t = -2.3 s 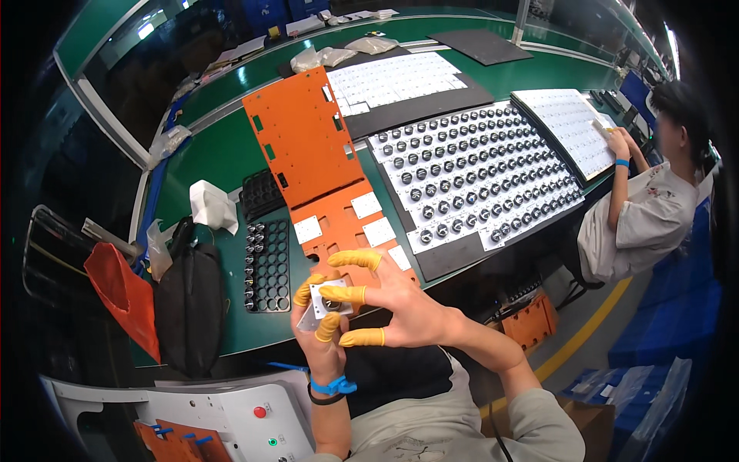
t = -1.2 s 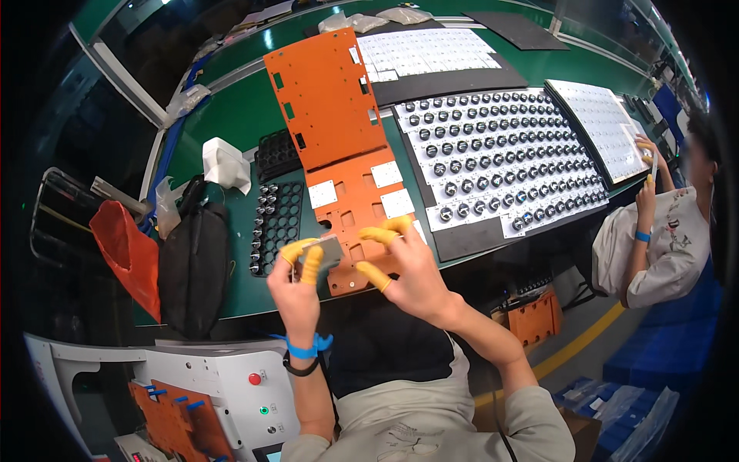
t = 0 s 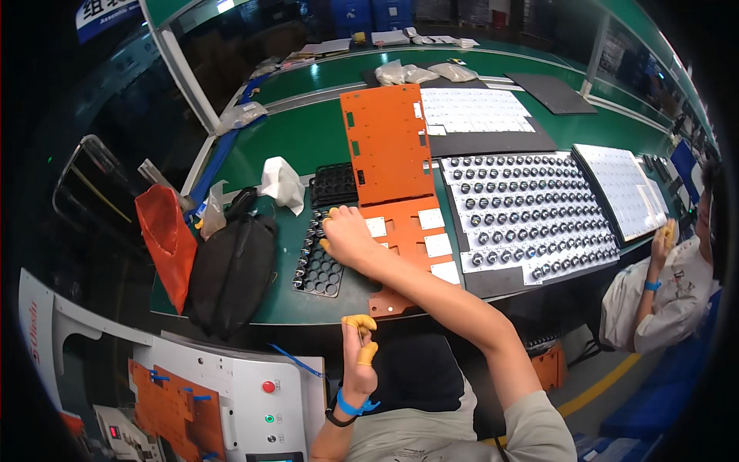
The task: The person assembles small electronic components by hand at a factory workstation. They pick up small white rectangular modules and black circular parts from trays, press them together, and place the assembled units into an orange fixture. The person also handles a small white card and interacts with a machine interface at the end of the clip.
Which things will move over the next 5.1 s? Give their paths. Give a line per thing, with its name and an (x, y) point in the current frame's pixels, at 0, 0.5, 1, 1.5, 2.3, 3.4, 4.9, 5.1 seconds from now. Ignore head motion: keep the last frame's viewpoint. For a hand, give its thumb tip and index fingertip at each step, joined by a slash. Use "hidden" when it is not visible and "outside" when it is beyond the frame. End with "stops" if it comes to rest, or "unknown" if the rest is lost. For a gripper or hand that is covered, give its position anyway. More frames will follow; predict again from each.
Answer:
small white square module: hidden (362, 360) (378, 354) (341, 349) (337, 315) (332, 326) (364, 308) (368, 307)
black circular part: hidden hidden hidden hidden hidden (352, 253) (371, 307) (374, 304)
left hand: (374, 339)/(371, 324) (352, 351)/(369, 346) (365, 346)/(383, 336) (328, 341)/(348, 328) (347, 311)/(334, 292) (322, 321)/(329, 299) (348, 308)/(370, 276) (363, 311)/(374, 280)
right hand: (326, 241)/(329, 231) (322, 237)/(324, 232) (320, 237)/(323, 230) (320, 242)/(322, 237) (307, 252)/(311, 244) (353, 268)/(363, 251) (380, 319)/(379, 296) (386, 320)/(384, 297)

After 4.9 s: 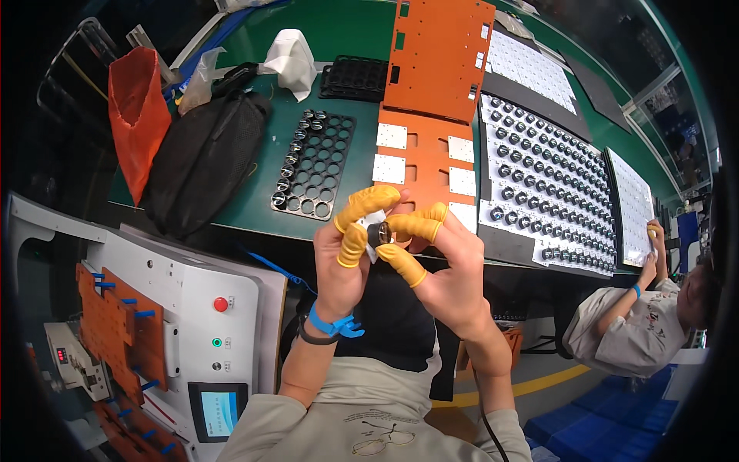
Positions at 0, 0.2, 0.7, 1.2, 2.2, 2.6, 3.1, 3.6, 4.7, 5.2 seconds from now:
small white square module: (372, 234) (379, 234) (389, 238) (387, 250) (377, 214) (379, 208) (370, 211) (366, 208) (372, 206) hidden
orange hinged fixture with white label: (427, 115) (427, 115) (427, 115) (427, 115) (427, 115) (427, 115) (427, 115) (427, 115) (423, 116) (429, 178)
left hand: (353, 230)/(387, 192) (373, 240)/(393, 199) (379, 240)/(388, 213) (352, 236)/(376, 210) (367, 216)/(353, 211) (366, 208)/(351, 209) (363, 212)/(345, 216) (359, 209)/(337, 216) (380, 252)/(356, 221) (377, 251)/(362, 225)
right hand: (385, 254)/(395, 223) (391, 256)/(399, 225) (391, 253)/(398, 230) (395, 268)/(405, 238) (448, 274)/(460, 243) (489, 293)/(497, 270) (468, 292)/(471, 273) (432, 318)/(434, 303) (480, 27)/(477, 34) (460, 236)/(455, 211)

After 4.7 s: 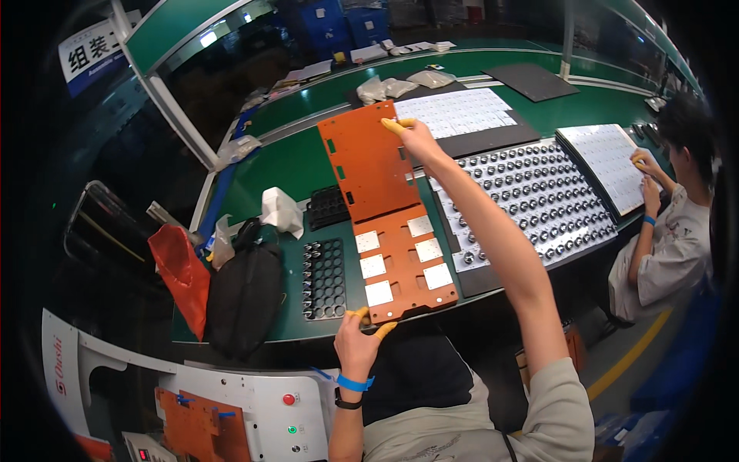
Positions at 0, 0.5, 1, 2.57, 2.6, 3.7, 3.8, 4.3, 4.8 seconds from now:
orange hinged fixture with white label: (387, 215) (408, 258) (403, 263) (183, 438) (183, 438) (193, 403) (193, 407) (188, 423) (183, 427)
left hand: (397, 323)/(372, 308) (394, 324)/(376, 310) (402, 322)/(379, 312) outside outside (205, 461)/(192, 461) (202, 455)/(189, 453) outside outside
right hand: (395, 122)/(401, 124) (445, 289)/(430, 274) (449, 282)/(459, 247) (187, 417)/(192, 423) (185, 417)/(190, 423) (306, 439)/(309, 434) (320, 444)/(324, 438) (330, 423)/(328, 418) (294, 425)/(281, 422)

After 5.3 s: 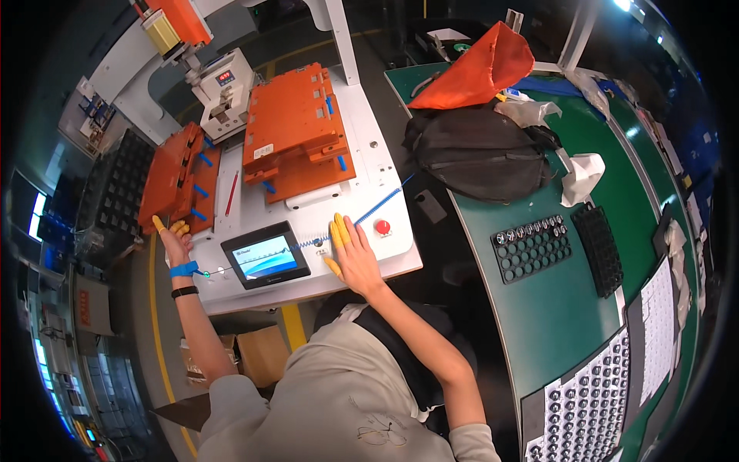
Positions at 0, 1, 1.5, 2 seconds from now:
orange hinged fixture: (171, 179) (161, 179) (161, 187) (322, 150)
left hand: (158, 220)/(179, 219) (135, 187)/(142, 182) (144, 231)/(152, 212) (218, 218)/(239, 190)
right hand: (328, 260)/(334, 227) (340, 269)/(337, 237) (341, 276)/(325, 254) (358, 278)/(356, 256)

